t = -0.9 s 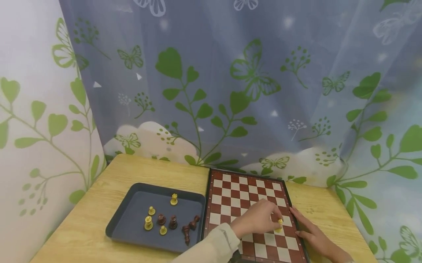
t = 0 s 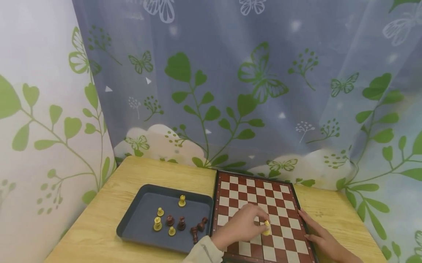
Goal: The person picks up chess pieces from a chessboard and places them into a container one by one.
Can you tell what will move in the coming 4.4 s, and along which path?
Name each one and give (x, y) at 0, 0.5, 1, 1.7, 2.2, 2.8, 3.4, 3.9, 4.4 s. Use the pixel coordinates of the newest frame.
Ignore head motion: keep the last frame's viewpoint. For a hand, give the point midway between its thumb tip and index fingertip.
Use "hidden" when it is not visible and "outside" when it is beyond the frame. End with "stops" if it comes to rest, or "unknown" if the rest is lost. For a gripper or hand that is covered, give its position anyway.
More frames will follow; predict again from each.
pale yellow chess piece: (266, 228) (250, 223) (228, 220) (193, 203) (174, 200) (164, 202) (167, 205) (167, 205) (172, 202)
left hand: (268, 221) (252, 219) (231, 213) (198, 197) (180, 193) (168, 194) (173, 198) stops

